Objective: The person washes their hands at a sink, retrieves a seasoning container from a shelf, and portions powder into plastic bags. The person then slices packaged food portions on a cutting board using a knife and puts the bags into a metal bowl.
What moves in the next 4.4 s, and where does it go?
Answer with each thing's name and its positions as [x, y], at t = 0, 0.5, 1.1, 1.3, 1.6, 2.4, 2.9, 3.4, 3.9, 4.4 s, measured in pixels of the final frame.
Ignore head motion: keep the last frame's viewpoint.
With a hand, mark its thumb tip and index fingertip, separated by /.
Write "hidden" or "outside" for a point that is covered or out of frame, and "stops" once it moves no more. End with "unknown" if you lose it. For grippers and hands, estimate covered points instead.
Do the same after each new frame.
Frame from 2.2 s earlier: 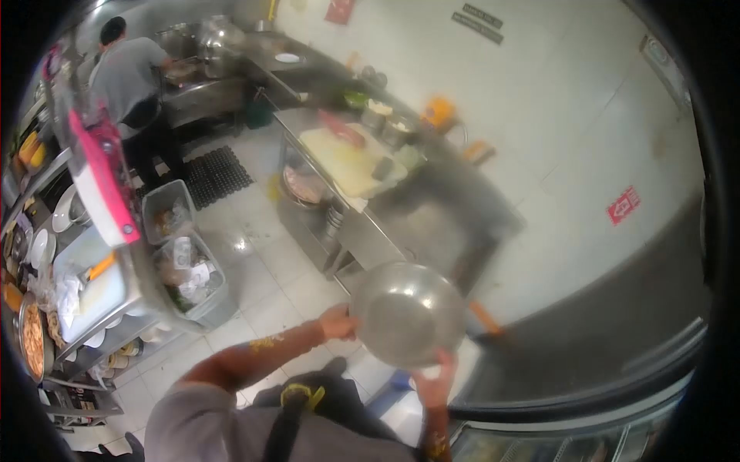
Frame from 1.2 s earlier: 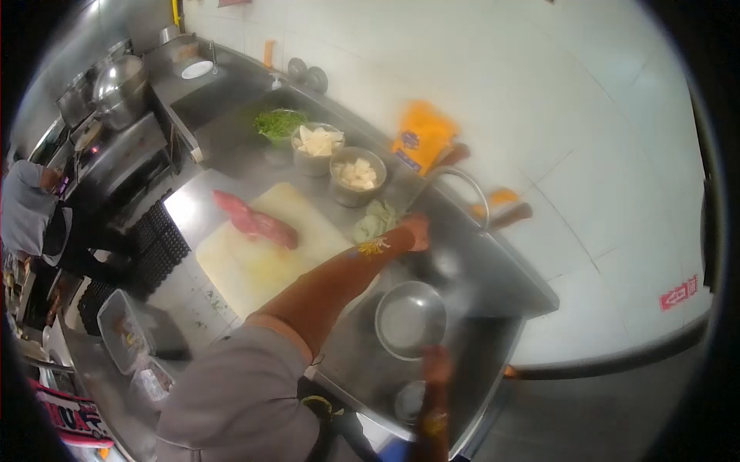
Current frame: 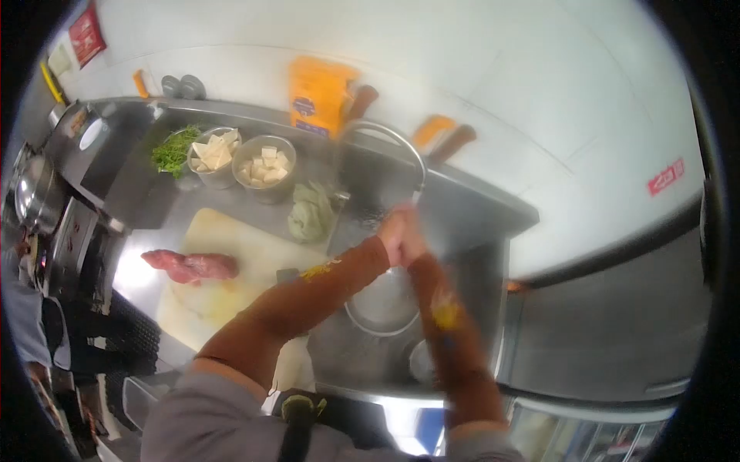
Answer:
left hand: [414, 207]/[425, 210] [390, 222]/[393, 227] [357, 189]/[361, 196] [376, 224]/[375, 224] [370, 372]/[371, 364] outside outside outside outside outside
right hand: [408, 203]/[394, 203] [378, 240]/[376, 236] [396, 280]/[393, 287] [383, 313]/[385, 308] [391, 353]/[388, 343] [328, 452]/[317, 447] outside outside outside outside

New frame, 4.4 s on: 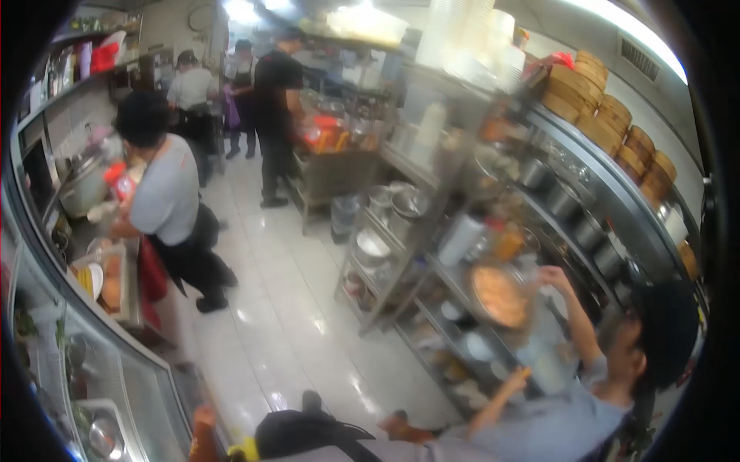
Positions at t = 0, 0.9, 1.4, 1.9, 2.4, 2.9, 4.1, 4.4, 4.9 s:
left hand: [212, 412]/[212, 411] [213, 295]/[212, 299] [229, 287]/[227, 291] [238, 279]/[236, 283] [260, 206]/[261, 206] [310, 186]/[310, 188] [405, 181]/[404, 184] [383, 189]/[383, 189] [420, 181]/[419, 183]
right hand: [377, 425]/[381, 420] [334, 292]/[335, 295] [342, 256]/[342, 258] [342, 253]/[341, 251] [343, 214]/[344, 220] [358, 178]/[360, 184] [411, 159]/[415, 164] [427, 160]/[431, 165] [441, 159]/[444, 164]

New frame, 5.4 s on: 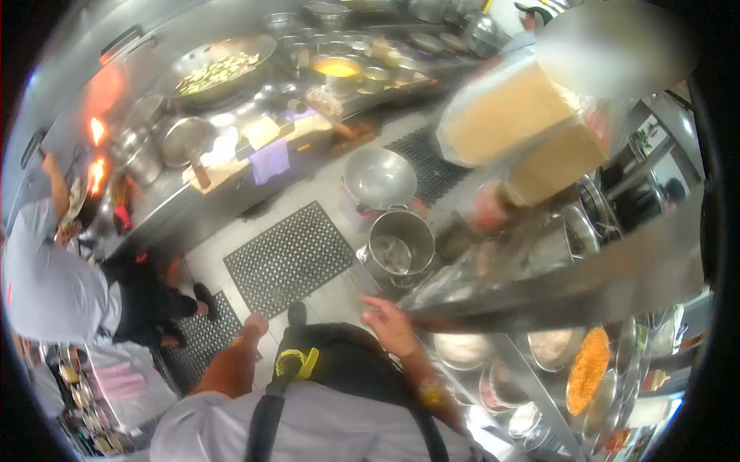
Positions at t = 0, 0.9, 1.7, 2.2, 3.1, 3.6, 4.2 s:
left hand: [266, 321]/[262, 327] [294, 224]/[295, 224] [255, 67]/[250, 67] [245, 71]/[240, 74] [324, 175]/[333, 174] [275, 239]/[276, 236] [288, 274]/[286, 271]
right hand: [367, 316]/[367, 301] [356, 201]/[361, 198] [337, 136]/[341, 136] [317, 117]/[322, 118] [335, 244]/[350, 250] outside outside

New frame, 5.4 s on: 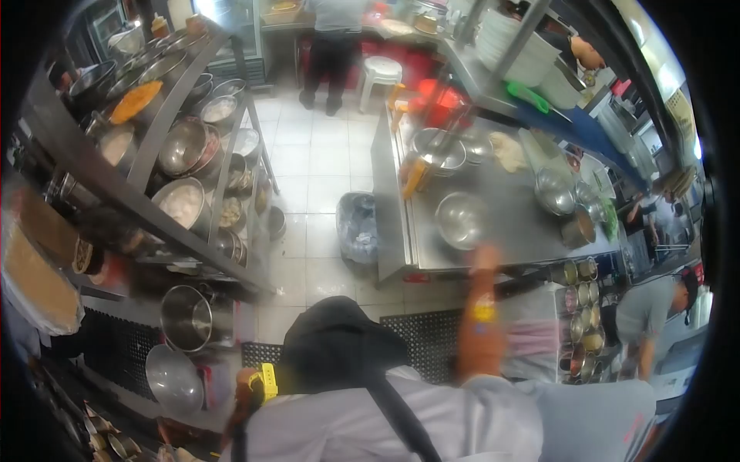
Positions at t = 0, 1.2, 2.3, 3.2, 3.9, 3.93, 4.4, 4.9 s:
small steel bowl: [461, 221] [449, 232] stops
left hand: [258, 377]/[257, 378] [273, 376]/[272, 377] [257, 351]/[255, 354] [235, 332]/[234, 334] [237, 333]/[234, 333] [237, 333]/[233, 332] [243, 325]/[238, 322] [192, 212]/[233, 191]
right hand: [479, 240]/[480, 241] [418, 315]/[420, 312] unknown

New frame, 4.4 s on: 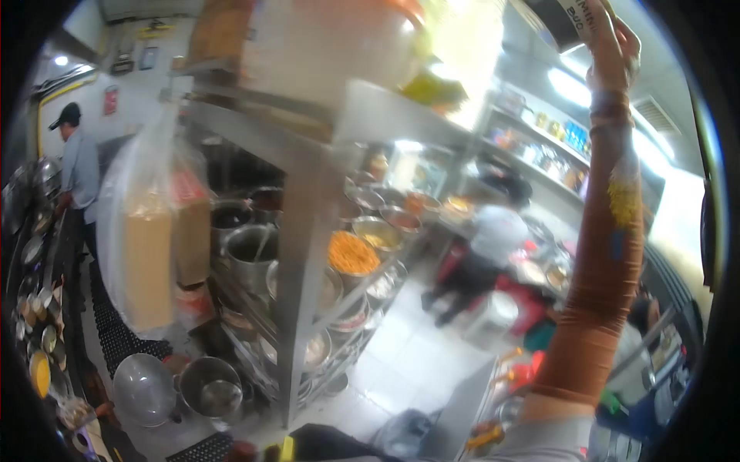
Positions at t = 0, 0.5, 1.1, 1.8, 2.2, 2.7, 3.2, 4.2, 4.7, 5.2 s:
clear plastic tub of brown seasoning: [557, 20] [395, 349] [375, 407] [379, 437] [386, 441] [397, 407] [441, 367] [498, 298] [520, 289] [545, 286]
round yellow lid: [537, 85] [436, 327] [426, 408] [510, 433] [472, 441] [446, 401] [474, 354] [514, 284] [536, 277] [555, 273]
left hand: [255, 438]/[252, 432] [335, 385]/[373, 391] [376, 411]/[388, 394] [389, 424]/[405, 426] [402, 424]/[418, 429] [407, 390]/[425, 395] [451, 339]/[463, 351] [504, 279]/[510, 290] [525, 276]/[531, 283] [546, 273]/[551, 279]
right hand: [594, 6]/[607, 20] [423, 370]/[462, 343] [400, 424]/[433, 394] [510, 442]/[513, 410] [452, 459]/[475, 423] [422, 407]/[447, 385] [471, 361]/[490, 350] [506, 282]/[520, 283] [531, 274]/[541, 269] [551, 274]/[557, 267]

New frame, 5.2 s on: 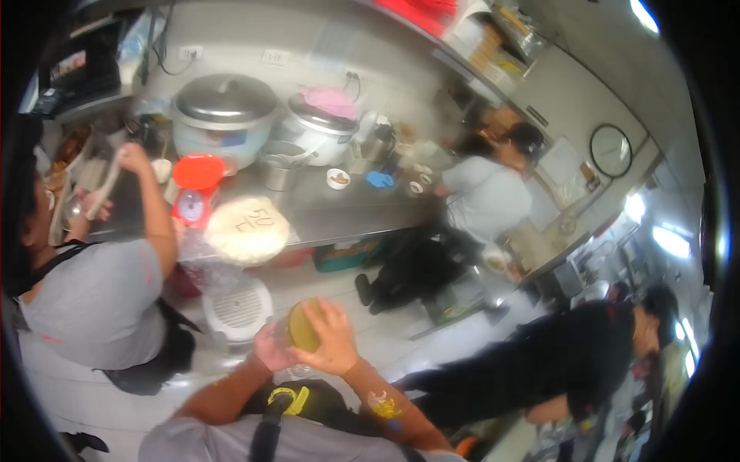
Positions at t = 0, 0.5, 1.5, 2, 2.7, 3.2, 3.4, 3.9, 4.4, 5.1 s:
clear plastic tub of brown seasoning: [296, 331] [368, 260] [327, 198] [327, 186] stops
round yellow lid: [309, 325] [381, 252] [339, 182] [347, 168] [360, 182] [365, 184] [365, 184] [365, 184] [365, 184] hidden
small clear plastic bag: hidden hidden hidden hidden hidden [365, 121] [367, 118] [364, 118] [386, 91] [356, 189]
left hand: [274, 320]/[304, 316] [357, 249]/[365, 256] [334, 212]/[322, 189] [340, 212]/[319, 193] [335, 212]/[318, 195] [335, 210]/[317, 197] [335, 211]/[316, 197] [335, 210]/[316, 198] [332, 213]/[317, 196] [349, 197]/[339, 183]
right hand: [295, 349]/[306, 303] [371, 260]/[389, 235] [340, 194]/[333, 172] [342, 173]/[348, 164] [353, 186]/[363, 176] [369, 116]/[372, 113] [374, 112]/[374, 107] [375, 110]/[374, 109] [400, 79]/[399, 78] [364, 164]/[361, 166]

